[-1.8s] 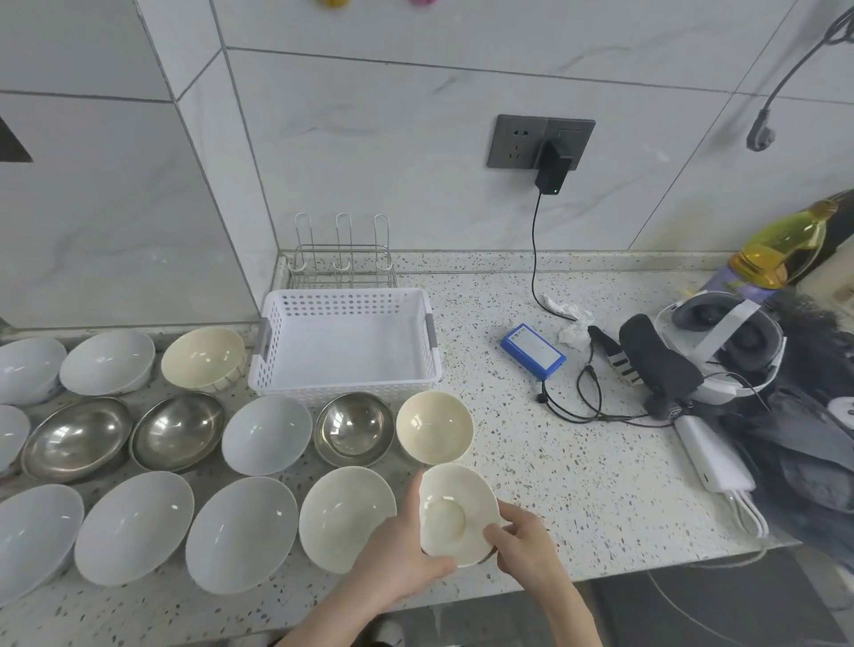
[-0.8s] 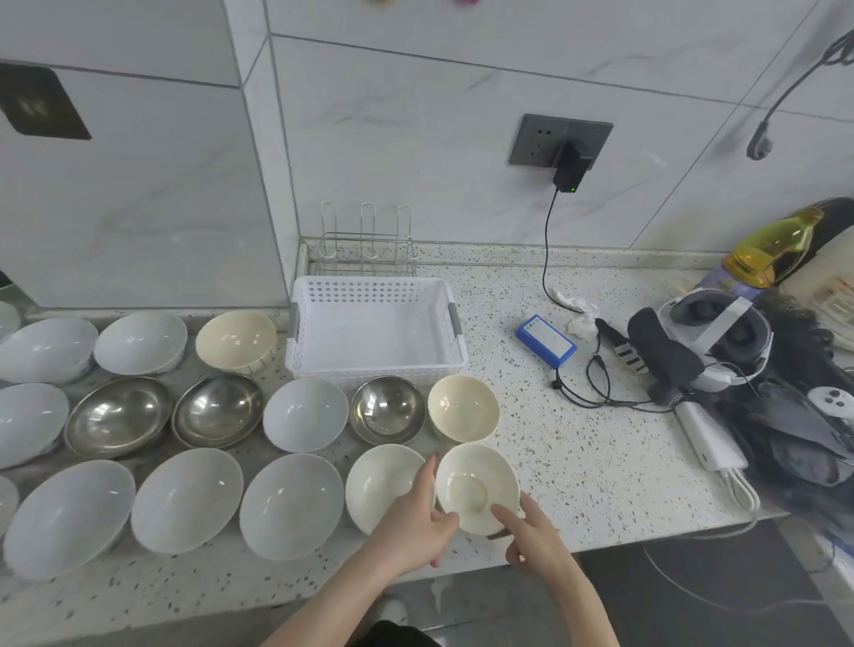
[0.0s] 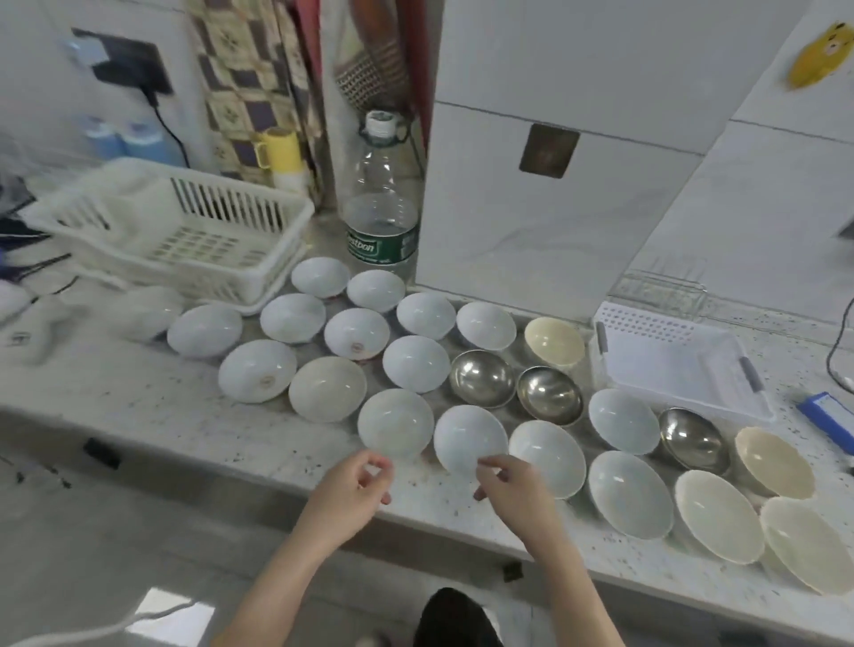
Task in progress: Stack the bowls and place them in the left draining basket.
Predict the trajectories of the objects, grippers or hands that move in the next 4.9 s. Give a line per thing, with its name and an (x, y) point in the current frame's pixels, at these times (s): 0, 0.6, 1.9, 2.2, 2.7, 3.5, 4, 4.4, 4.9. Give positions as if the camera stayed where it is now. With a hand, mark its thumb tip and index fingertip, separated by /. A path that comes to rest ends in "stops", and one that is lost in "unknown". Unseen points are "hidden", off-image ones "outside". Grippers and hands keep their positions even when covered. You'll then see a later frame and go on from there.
white ceramic bowl: (144, 312) (144, 312) (102, 308) (70, 253) (94, 166) (149, 176) (166, 196) (178, 209) (180, 215)
white ceramic bowl: (205, 331) (205, 331) (180, 322) (154, 260) (190, 188) (187, 232) (181, 239) stops
left hand: (393, 466)/(395, 467) (176, 378)/(180, 382) (68, 324)/(91, 315) (35, 275)/(60, 259) (67, 189)/(86, 178) (120, 188)/(136, 190) (134, 202)/(150, 197) (145, 210)/(159, 199) (161, 215)/(158, 192)
right hand: (481, 467)/(473, 458) (214, 403)/(208, 407) (157, 348)/(171, 346) (138, 295)/(134, 292) (179, 201)/(207, 195) (199, 237)/(197, 237) (216, 197)/(209, 214) (205, 217)/(206, 208) (206, 221)/(210, 214)

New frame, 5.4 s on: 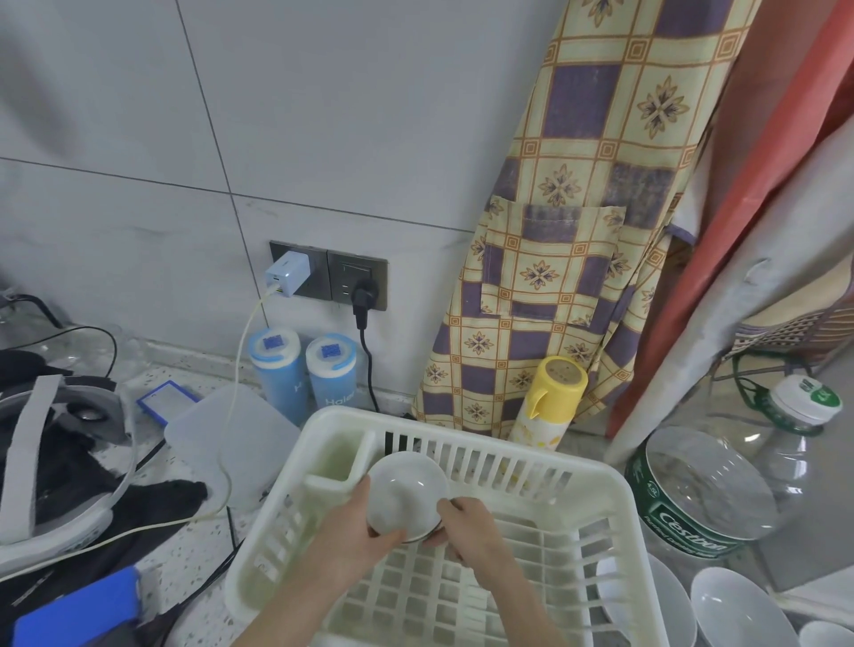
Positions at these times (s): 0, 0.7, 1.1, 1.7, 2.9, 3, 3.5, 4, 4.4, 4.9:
white ceramic bowl: (406, 495) (413, 498) (403, 514) stops
white bowl with red emblem: outside outside outside outside outside outside outside (316, 520) (346, 446) (365, 447)
off-white ceramic bowl: outside outside outside outside outside outside outside (488, 521) (435, 489) (430, 494)
left hand: (408, 522)/(378, 470) (404, 521)/(384, 465) (419, 622)/(438, 641) outside outside outside outside (280, 570)/(287, 522) (317, 484)/(322, 460) (336, 475)/(343, 450)
right hand: (445, 511)/(443, 527) (457, 501)/(452, 523) (541, 629)/(525, 614) outside outside outside outside (518, 572)/(533, 535) (460, 516)/(455, 491) (453, 512)/(433, 507)

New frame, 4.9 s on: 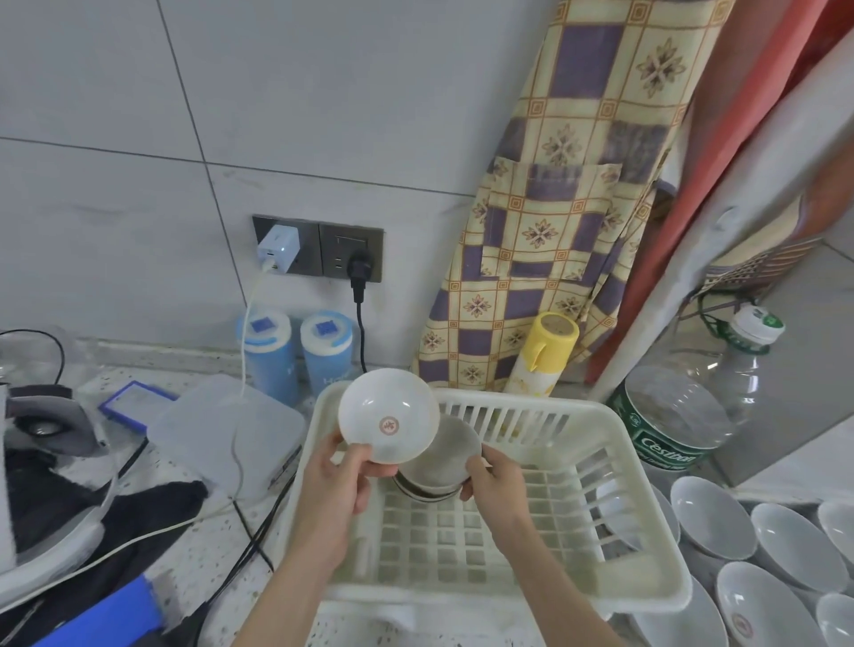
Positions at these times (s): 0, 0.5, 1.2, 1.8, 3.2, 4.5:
white bowl with red emblem: (388, 415) (396, 424) (434, 436) (442, 446) (439, 450) (459, 461)
off-white ceramic bowl: (444, 454) (446, 460) (437, 488) (437, 488) (437, 488) hidden
left hand: (366, 445)/(366, 421) (373, 453)/(375, 431) (399, 457)/(406, 441) (411, 449)/(397, 421) (400, 452)/(387, 433) outside
right hand: (475, 464)/(456, 463) (469, 474)/(449, 453) (490, 444)/(476, 448) (478, 470)/(471, 456) (484, 475)/(499, 457) outside

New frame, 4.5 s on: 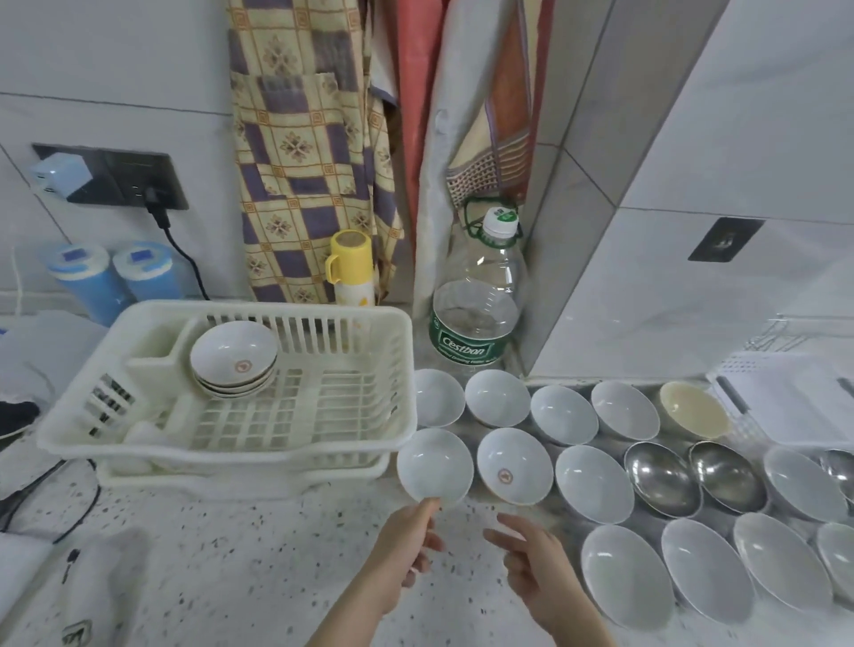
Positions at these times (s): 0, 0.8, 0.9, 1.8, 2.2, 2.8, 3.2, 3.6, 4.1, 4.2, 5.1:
white ceramic bowl: (435, 467) (433, 469) (435, 471) (344, 466) (230, 454) (147, 350) (180, 342) (179, 341) (182, 343) (188, 343) (322, 344)
white bowl with red emblem: (515, 466) (516, 466) (517, 465) (460, 409) (341, 384) (306, 371) (304, 362) (303, 362) (293, 361) (292, 361) (260, 361)
left hand: (436, 503)/(435, 528) (419, 503)/(420, 489) (420, 505)/(422, 490) (297, 493)/(316, 472) (182, 486)/(198, 474) (135, 380)/(140, 372) (161, 367)/(168, 362) (160, 364)/(167, 362) (163, 366)/(173, 364) (168, 366)/(178, 364) (298, 345)/(306, 359)
right hand: (503, 523)/(495, 522) (524, 499)/(523, 491) (526, 499)/(524, 490) (479, 450)/(468, 439) (384, 406)/(371, 405) (345, 387)/(344, 389) (343, 395)/(342, 384) (344, 388)/(344, 385) (347, 388)/(337, 382) (353, 382)/(348, 390) (359, 359)/(346, 371)

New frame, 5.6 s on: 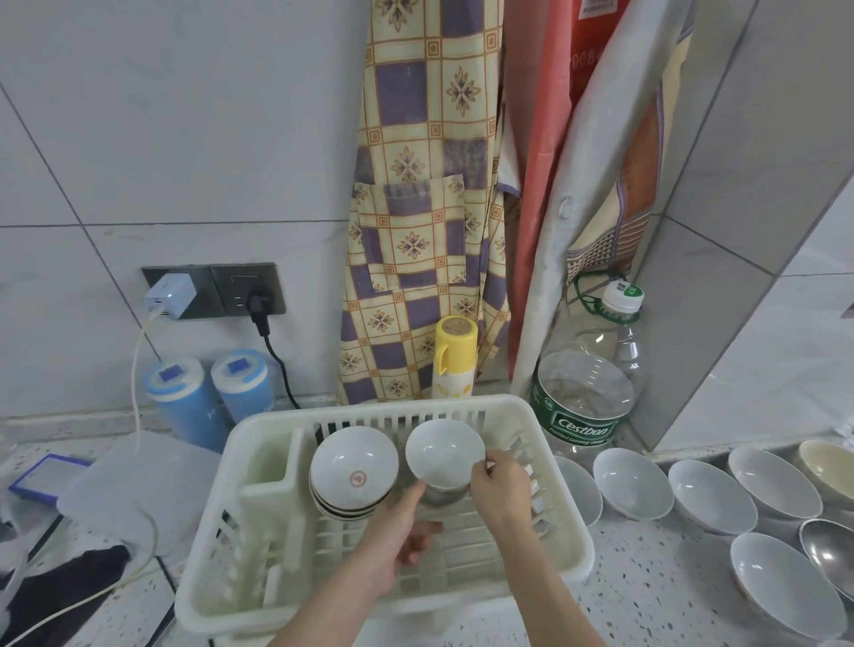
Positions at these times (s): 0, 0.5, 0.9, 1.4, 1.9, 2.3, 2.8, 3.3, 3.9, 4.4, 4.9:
white ceramic bowl: (580, 492) (580, 492) (580, 492) (580, 492) (580, 492) (580, 492) (580, 492) (566, 492) (610, 548) (701, 563) (409, 505)
white ceramic bowl: (632, 483) (632, 483) (632, 483) (632, 483) (632, 483) (632, 483) (632, 483) (634, 481) (673, 493) (724, 426) (556, 436)
left hand: (426, 478)/(421, 498) (427, 494)/(429, 493) (427, 510)/(432, 504) (430, 509)/(436, 507) (443, 506)/(444, 506) (478, 493)/(481, 493) (642, 531)/(649, 535) (578, 523)/(577, 527) (596, 594)/(587, 573) (640, 598)/(639, 597) (382, 554)/(391, 541)
right hand: (484, 466)/(477, 470) (477, 481)/(465, 467) (475, 486)/(469, 479) (477, 485)/(473, 496) (480, 463)/(480, 459) (550, 452)/(539, 441) (660, 517)/(655, 536) (647, 512)/(638, 520) (693, 532)/(684, 537) (760, 471)/(736, 481) (585, 468)/(572, 472)

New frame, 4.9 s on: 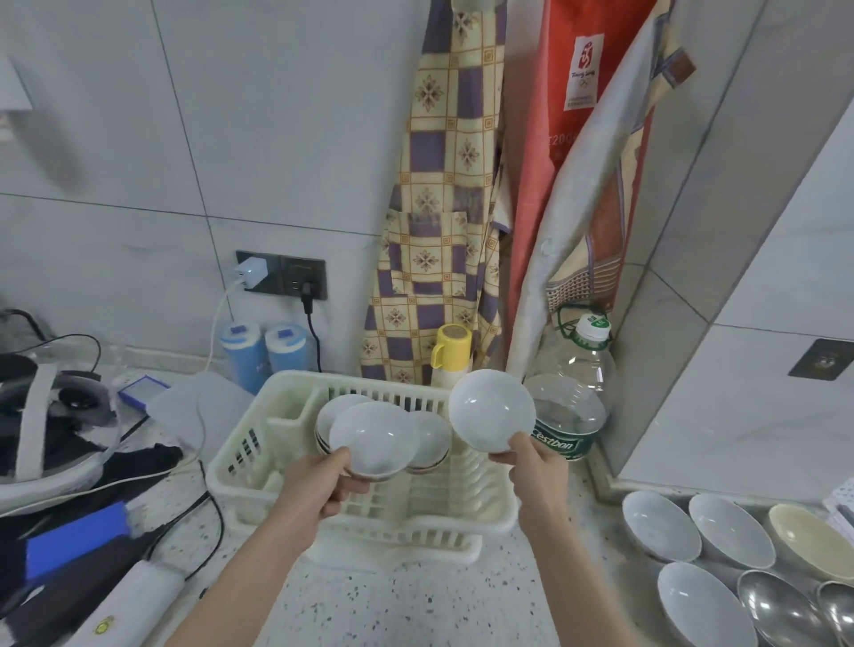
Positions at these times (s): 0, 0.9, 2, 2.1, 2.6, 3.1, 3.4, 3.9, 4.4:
white ceramic bowl: (374, 439) (336, 402) (396, 412) (396, 413) (396, 415) (394, 413) (396, 414) (407, 420) (422, 421)
white ceramic bowl: (491, 411) (421, 427) (429, 447) (429, 447) (431, 445) (429, 446) (431, 446) (400, 449) (400, 449)
left hand: (346, 466)/(356, 463) (316, 437)/(328, 428) (372, 434)/(381, 430) (373, 436)/(381, 431) (374, 438)/(381, 433) (373, 437)/(380, 434) (375, 435)/(380, 434) (386, 435)/(392, 436) (378, 422)/(386, 427)
right hand: (511, 443)/(498, 442) (446, 448)/(429, 463) (449, 452)/(440, 469) (448, 448)/(438, 466) (428, 450)/(431, 460) (433, 458)/(429, 467) (434, 448)/(431, 463) (448, 418)/(438, 417) (448, 440)/(452, 423)

